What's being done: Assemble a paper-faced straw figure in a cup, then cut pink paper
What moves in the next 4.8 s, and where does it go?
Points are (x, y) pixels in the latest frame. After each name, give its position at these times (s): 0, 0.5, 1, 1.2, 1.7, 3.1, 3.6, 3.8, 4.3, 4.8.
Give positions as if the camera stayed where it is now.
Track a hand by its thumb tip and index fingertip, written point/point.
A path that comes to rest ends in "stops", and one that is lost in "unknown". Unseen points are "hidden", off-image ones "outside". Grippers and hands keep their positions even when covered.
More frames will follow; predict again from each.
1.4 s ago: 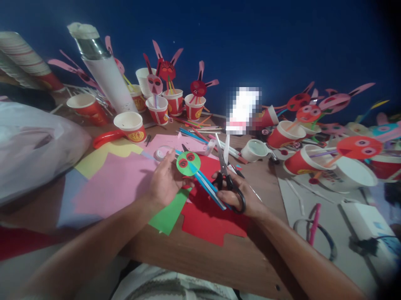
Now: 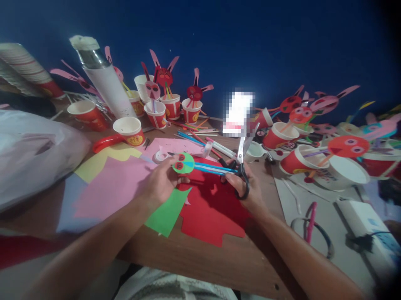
green paper bunny face on blue straws: (192, 165) (199, 167) (206, 183) (203, 199) (187, 165) (173, 159) stops
black-handled scissors: (240, 163) (251, 158) (253, 155) (244, 160) (238, 162) (209, 188) stops
left hand: (179, 157)/(179, 158) (191, 168)/(189, 170) (178, 152)/(196, 164) (202, 199)/(207, 195) (196, 171)/(192, 169) (182, 157)/(180, 159) (183, 160)/(182, 160) (183, 160)/(182, 161) (182, 159)/(178, 161) (185, 161)/(183, 161)
right hand: (226, 173)/(228, 164) (234, 166)/(237, 157) (239, 167)/(238, 156) (233, 177)/(229, 163) (235, 172)/(226, 164) (206, 202)/(202, 196) (204, 204)/(202, 195) (203, 204)/(201, 195) (206, 201)/(202, 196) (204, 206)/(201, 198)

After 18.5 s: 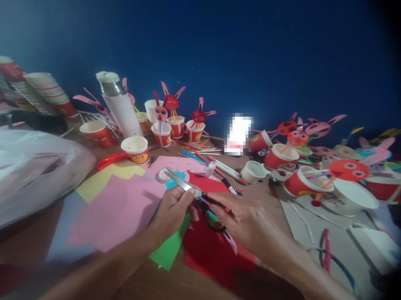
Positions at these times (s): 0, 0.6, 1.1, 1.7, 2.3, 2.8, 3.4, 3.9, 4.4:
green paper bunny face on blue straws: (212, 219) (215, 224) (212, 221) (216, 213) (214, 214) (212, 217) (212, 213) (215, 209) (204, 187)
black-handled scissors: (200, 197) (207, 210) (215, 224) (214, 223) (203, 200) (210, 208) (268, 213) (264, 212) (269, 213)
left hand: (197, 189)/(198, 203) (206, 198)/(205, 203) (216, 217)/(214, 223) (215, 212)/(210, 217) (197, 190)/(196, 193) (210, 202)/(207, 199) (203, 204)/(210, 201) (205, 205)/(207, 206) (209, 200)/(201, 200)
right hand: (215, 206)/(205, 199) (218, 203)/(212, 192) (210, 198)/(208, 202) (225, 180)/(226, 194) (245, 185)/(247, 190) (225, 228)/(212, 209) (286, 226)/(274, 216) (279, 224)/(271, 214) (211, 213)/(213, 215)

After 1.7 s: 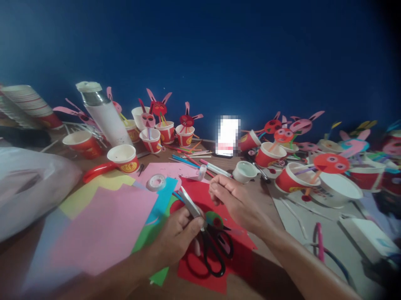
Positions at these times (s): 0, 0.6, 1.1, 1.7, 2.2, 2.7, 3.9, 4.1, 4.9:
green paper bunny face on blue straws: (207, 218) (204, 220) (203, 223) (205, 218) (206, 214) (193, 193) (194, 196) stops
black-handled scissors: (205, 229) (192, 207) (200, 214) (261, 213) (257, 212) (260, 213) stops
left hand: (205, 218)/(201, 224) (186, 196)/(186, 200) (199, 207)/(198, 205) (195, 209)/(203, 206) (196, 211)/(198, 212) (199, 206)/(192, 206) (200, 208)/(195, 208) stops
right hand: (213, 184)/(214, 198) (234, 187)/(236, 191) (217, 234)/(203, 215) (279, 224)/(267, 216) (272, 223)/(264, 214) (201, 220)/(204, 221) (210, 217)/(207, 219) (206, 217)/(202, 218) (201, 215)/(205, 221)

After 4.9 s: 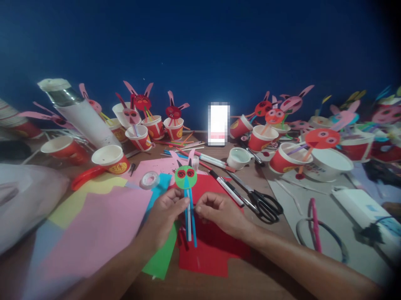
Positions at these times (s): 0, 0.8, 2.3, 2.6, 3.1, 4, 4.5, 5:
green paper bunny face on blue straws: (187, 188) (194, 193) (193, 195) (195, 192) (194, 193) (194, 193) (191, 199) (190, 201)
left hand: (194, 198)/(189, 198) (193, 198)/(192, 197) (186, 198)/(183, 205) (193, 209)/(195, 208) (190, 205)/(191, 211) (170, 188)/(175, 190) (173, 188)/(175, 191) (124, 162)/(102, 148)
right hand: (195, 207)/(200, 213) (194, 208)/(198, 209) (194, 212)/(200, 212) (197, 210)/(201, 209) (195, 214)/(201, 210) (195, 210)/(201, 209) (192, 215)/(198, 215) (194, 218)/(195, 213)

